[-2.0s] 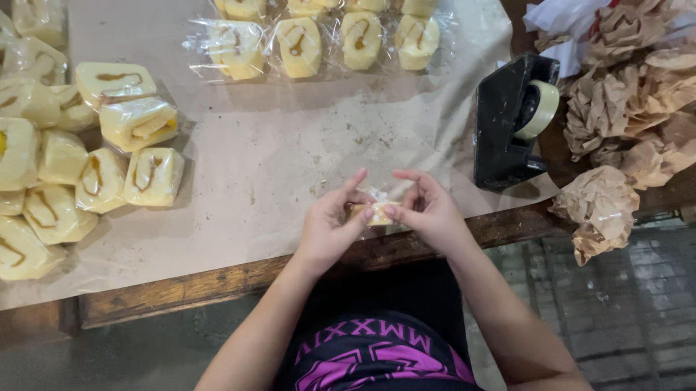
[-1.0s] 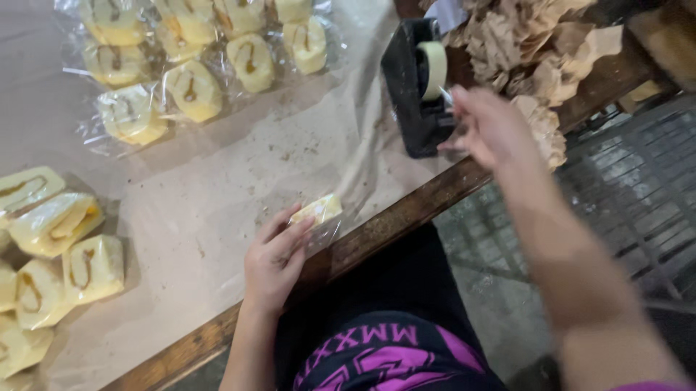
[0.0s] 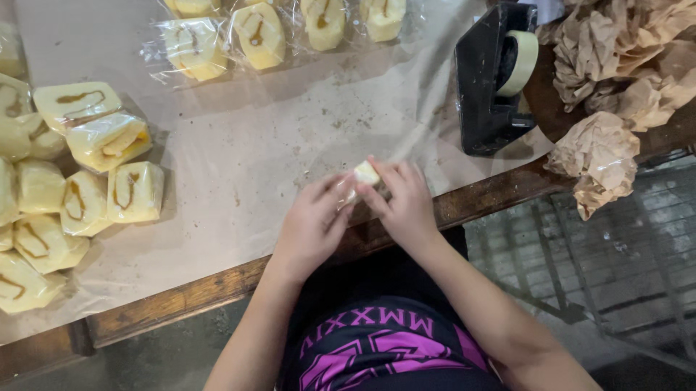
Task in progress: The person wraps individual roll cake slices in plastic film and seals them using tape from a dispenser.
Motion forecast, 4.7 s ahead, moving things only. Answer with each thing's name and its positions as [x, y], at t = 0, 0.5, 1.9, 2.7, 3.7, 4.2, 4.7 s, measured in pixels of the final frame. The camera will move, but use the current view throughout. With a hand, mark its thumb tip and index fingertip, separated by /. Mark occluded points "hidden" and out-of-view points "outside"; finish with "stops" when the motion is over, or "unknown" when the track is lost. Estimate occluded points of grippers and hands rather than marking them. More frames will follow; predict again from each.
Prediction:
roll cake slice in plastic film: [362, 177] [347, 203] [348, 209] [335, 182] [335, 189] [289, 219] outside
roll cake slice in plastic film: [259, 36] [259, 36] [259, 36] [259, 36] [259, 36] [259, 36] [279, 53]
left hand: [348, 215]/[356, 181] [344, 225]/[326, 170] [336, 206]/[347, 196] [328, 209]/[330, 188] [327, 217]/[335, 202] [298, 219]/[292, 189] [177, 200]/[115, 177]
right hand: [359, 188]/[371, 155] [346, 201]/[344, 184] [361, 207]/[357, 198] [515, 90]/[506, 105] [347, 196]/[337, 176] [302, 207]/[297, 164] [289, 88]/[264, 19]

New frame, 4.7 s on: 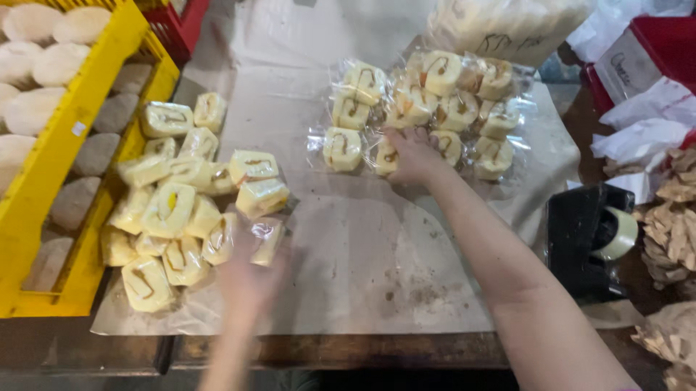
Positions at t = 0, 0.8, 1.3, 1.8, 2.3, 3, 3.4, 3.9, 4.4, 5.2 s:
roll cake slice in plastic film: [388, 155] [421, 287] [421, 275] [419, 280] [432, 274] [432, 274] [431, 274] [407, 294] [397, 288] [400, 292]
left hand: [286, 245]/[255, 216] [407, 301]/[410, 268] [413, 298]/[416, 281] [401, 277]/[411, 275] [414, 296]/[424, 282] [413, 293]/[415, 287] [417, 300]/[431, 275] [414, 318]/[406, 264] [394, 305]/[368, 277] [391, 291]/[387, 260]
right hand: [390, 182]/[387, 131] [424, 307]/[441, 269] [426, 297]/[429, 284] [423, 309]/[419, 283] [599, 249]/[590, 249] [484, 297]/[469, 298] [430, 291]/[443, 262] [407, 312]/[406, 283] [430, 305]/[432, 286] [412, 295]/[417, 271]

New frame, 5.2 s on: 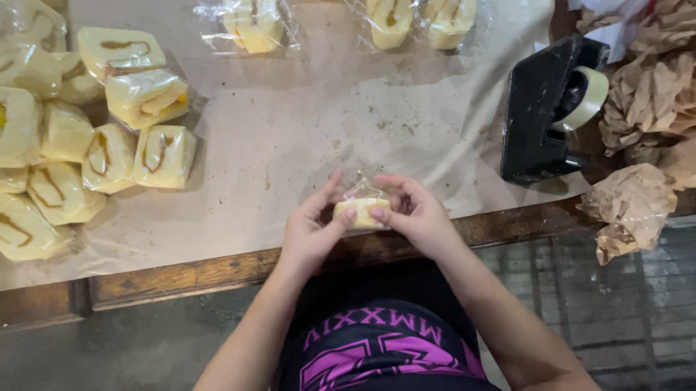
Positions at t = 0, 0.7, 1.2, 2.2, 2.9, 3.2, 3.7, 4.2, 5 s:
roll cake slice in plastic film: [362, 211] [387, 238] [356, 185] [363, 208] [73, 82] stops
roll cake slice in plastic film: [253, 24] [253, 24] [253, 24] [253, 24] [253, 24] [279, 13] [380, 171] [372, 177] [378, 186]
left hand: [351, 210]/[343, 175] [373, 239]/[383, 219] [354, 210]/[362, 196] [347, 237]/[356, 208] [176, 83]/[156, 39] [289, 54]/outside [376, 211]/[348, 143] [363, 198]/[342, 179] [360, 185]/[372, 175]
right hand: [375, 210]/[379, 182] [434, 228]/[431, 222] [584, 138]/[577, 151] [368, 210]/[386, 160] [375, 216]/[366, 200] [400, 221]/[391, 209] [389, 185]/[388, 146] [386, 201]/[409, 170] [395, 193]/[387, 181]

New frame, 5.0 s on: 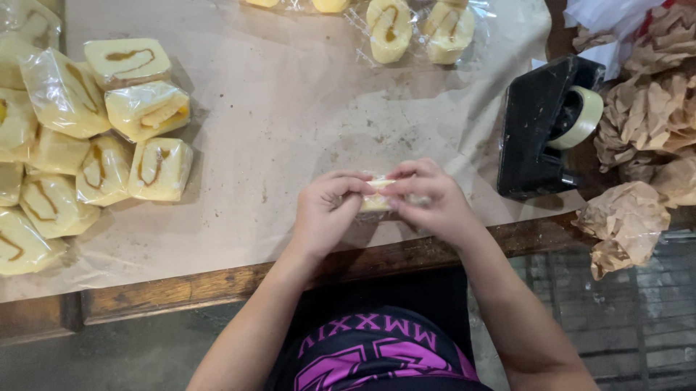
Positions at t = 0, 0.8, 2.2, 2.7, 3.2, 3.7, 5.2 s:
roll cake slice in plastic film: [376, 195] [382, 186] [354, 199] [360, 197] [367, 206] [357, 224] [359, 205]
left hand: [358, 194]/[370, 184] [368, 207]/[380, 190] [351, 223]/[329, 166] [358, 211]/[330, 196] [357, 212]/[360, 194] [335, 206]/[349, 199] [351, 227]/[355, 208]
right hand: [393, 203]/[385, 190] [590, 177]/[579, 180] [370, 221]/[345, 180] [386, 215]/[388, 187] [375, 205]/[382, 180] [374, 230]/[366, 207] [365, 210]/[357, 184]

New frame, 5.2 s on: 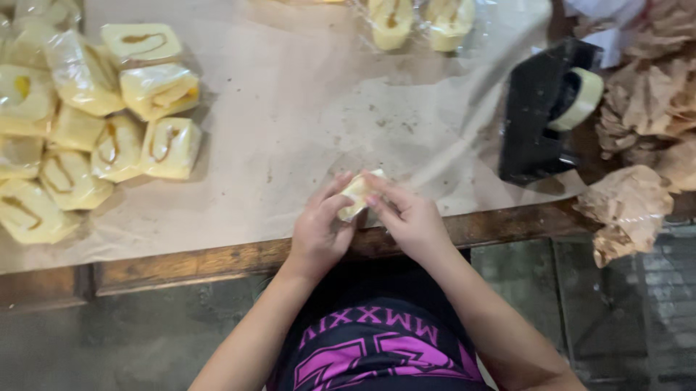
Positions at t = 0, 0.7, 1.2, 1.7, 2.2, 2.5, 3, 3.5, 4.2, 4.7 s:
roll cake slice in plastic film: [359, 194] outside outside outside hidden hidden hidden hidden hidden hidden
roll cake slice in plastic film: [389, 22] [389, 22] [407, 21] [348, 156] [364, 156] [365, 155] [368, 155] [372, 174] [374, 181] [372, 188]
left hand: [351, 217]/[355, 197] outside [316, 187]/[314, 163] [358, 173]/[349, 164] [356, 151]/[302, 121] [361, 161]/[305, 121] [370, 160]/[339, 146] [369, 195]/[356, 166] [367, 207]/[375, 189] [361, 189]/[358, 159]
right hand: [364, 199]/[357, 174] [392, 47]/[426, 2] [412, 60]/[401, 4] [367, 200]/[364, 138] [445, 272]/[431, 192] [478, 321]/[467, 233] [469, 307]/[465, 234] [408, 207]/[423, 148] [390, 201]/[392, 191] [387, 189]/[383, 176]

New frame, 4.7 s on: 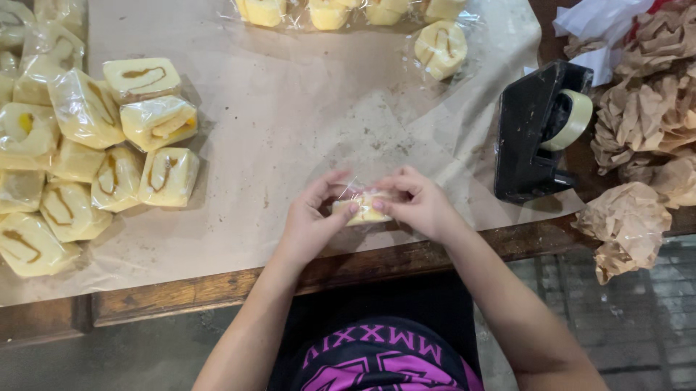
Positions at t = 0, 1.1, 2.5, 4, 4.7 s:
roll cake slice in plastic film: [362, 207] [377, 195] [359, 216] [371, 243] [352, 193]
left hand: [353, 208]/[350, 178] [352, 221]/[369, 202] [359, 240]/[338, 182] [345, 238]/[358, 225] [339, 219]/[350, 206]
right hand: [379, 207]/[375, 194] [567, 191]/[553, 199] [360, 240]/[345, 196] [376, 246]/[370, 226] [575, 161]/[569, 176]

